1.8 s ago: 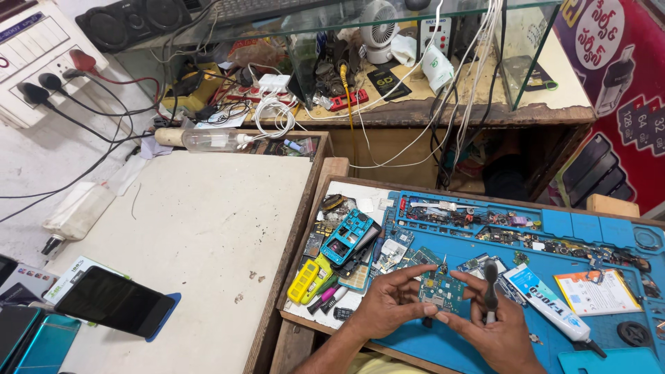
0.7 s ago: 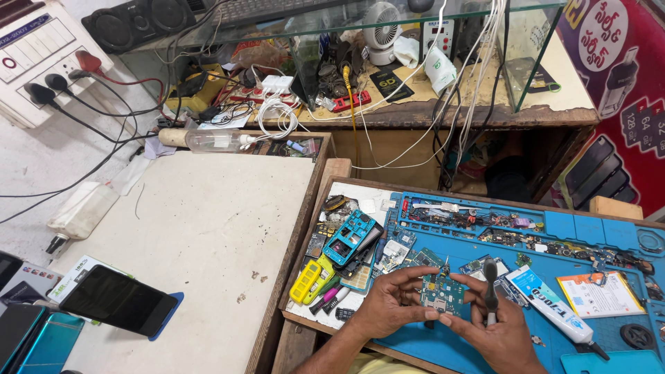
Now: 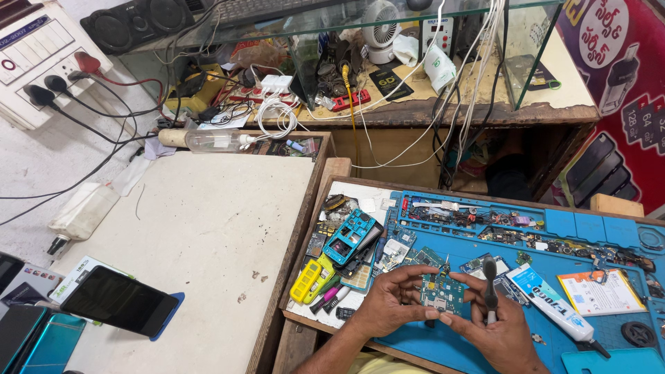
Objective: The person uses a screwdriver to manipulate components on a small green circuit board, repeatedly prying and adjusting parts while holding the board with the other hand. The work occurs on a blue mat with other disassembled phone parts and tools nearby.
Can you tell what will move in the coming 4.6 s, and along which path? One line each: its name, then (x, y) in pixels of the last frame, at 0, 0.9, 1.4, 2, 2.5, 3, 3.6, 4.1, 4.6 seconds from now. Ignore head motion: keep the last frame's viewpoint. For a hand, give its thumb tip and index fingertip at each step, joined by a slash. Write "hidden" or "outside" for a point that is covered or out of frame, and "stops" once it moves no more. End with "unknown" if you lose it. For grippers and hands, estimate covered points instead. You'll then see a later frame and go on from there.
dark grey toothbrush: (490, 291) (489, 291) (489, 291) (491, 293) (487, 293) (487, 294) (477, 297) (479, 290) (487, 288)
left hand: (434, 315)/(435, 273) (434, 317)/(434, 273) (434, 318)/(433, 275) (433, 316)/(433, 271) (433, 309)/(443, 272) (438, 309)/(440, 275) (438, 316)/(442, 278) (429, 298)/(438, 272) (425, 296)/(438, 271)

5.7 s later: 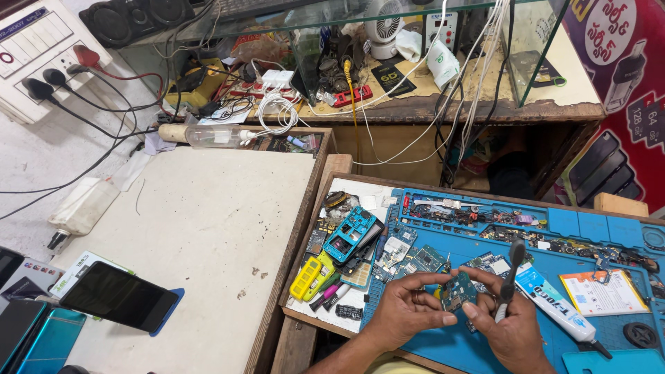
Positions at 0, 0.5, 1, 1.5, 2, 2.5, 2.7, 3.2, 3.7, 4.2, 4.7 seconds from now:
small green circuit board: (458, 293) (460, 291) (445, 283) (444, 277) (450, 289) (451, 292) (449, 292) (451, 295) (453, 293) (451, 288) (451, 288)
dark grey toothbrush: (509, 283) (517, 286) (509, 289) (489, 289) (478, 307) (501, 306) (499, 304) (498, 302) (502, 298) (501, 303) (495, 303)
left hand: (449, 320)/(449, 282) (450, 319)/(450, 280) (435, 300)/(428, 261) (439, 298)/(427, 255) (444, 308)/(437, 264) (447, 312)/(443, 268) (445, 310)/(442, 268) (445, 311)/(444, 270) (431, 299)/(444, 269) (427, 290)/(441, 265) (428, 288)/(443, 264)
right hand: (465, 307)/(467, 271) (464, 306)/(469, 269) (457, 310)/(464, 272) (455, 300)/(467, 261) (455, 314)/(461, 270) (459, 316)/(465, 274) (460, 318)/(464, 271) (459, 318)/(463, 277) (459, 315)/(464, 276) (457, 315)/(467, 271) (453, 313)/(467, 272)

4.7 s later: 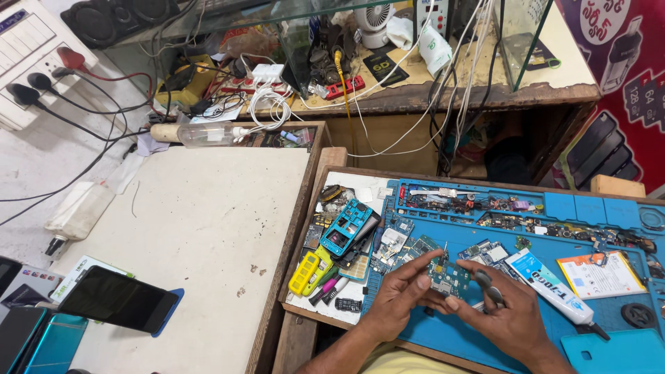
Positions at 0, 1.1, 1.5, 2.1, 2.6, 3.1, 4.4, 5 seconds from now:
small green circuit board: (448, 277) (448, 285) (448, 284) (416, 255) (414, 248) (406, 255) (412, 252) (406, 248)
dark grey toothbrush: (492, 290) (483, 288) (481, 289) (488, 263) (468, 260) (457, 274) (446, 285) (440, 283)
left hand: (424, 278)/(440, 253) (436, 292)/(448, 266) (431, 281)/(445, 260) (392, 251)/(410, 232) (394, 246)/(404, 226) (372, 241)/(411, 234) (410, 268)/(401, 228) (407, 265)/(396, 227)
right hand: (451, 302)/(464, 261) (450, 306)/(456, 269) (450, 306)/(457, 268) (487, 278)/(470, 255) (475, 273)/(466, 255) (463, 292)/(460, 262) (455, 302)/(448, 273) (454, 303)/(443, 274)

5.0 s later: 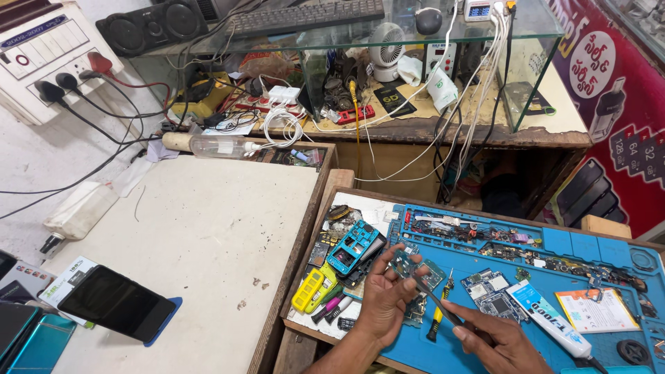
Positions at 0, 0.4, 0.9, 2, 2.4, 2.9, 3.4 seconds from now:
dark grey toothbrush: (445, 310) (447, 302) (446, 305) (453, 303) (447, 301) (444, 310) (460, 296)
left hand: (418, 287)/(406, 249) (416, 284)/(408, 249) (415, 279)/(404, 247) (398, 279)/(422, 256) (386, 271)/(426, 261) (386, 271)/(416, 257) (393, 265)/(414, 252)
right hand: (458, 330)/(447, 300) (457, 326)/(449, 296) (457, 323)/(450, 296) (457, 331)/(455, 300) (454, 333)/(449, 297) (456, 339)/(448, 303) (463, 321)/(464, 287)

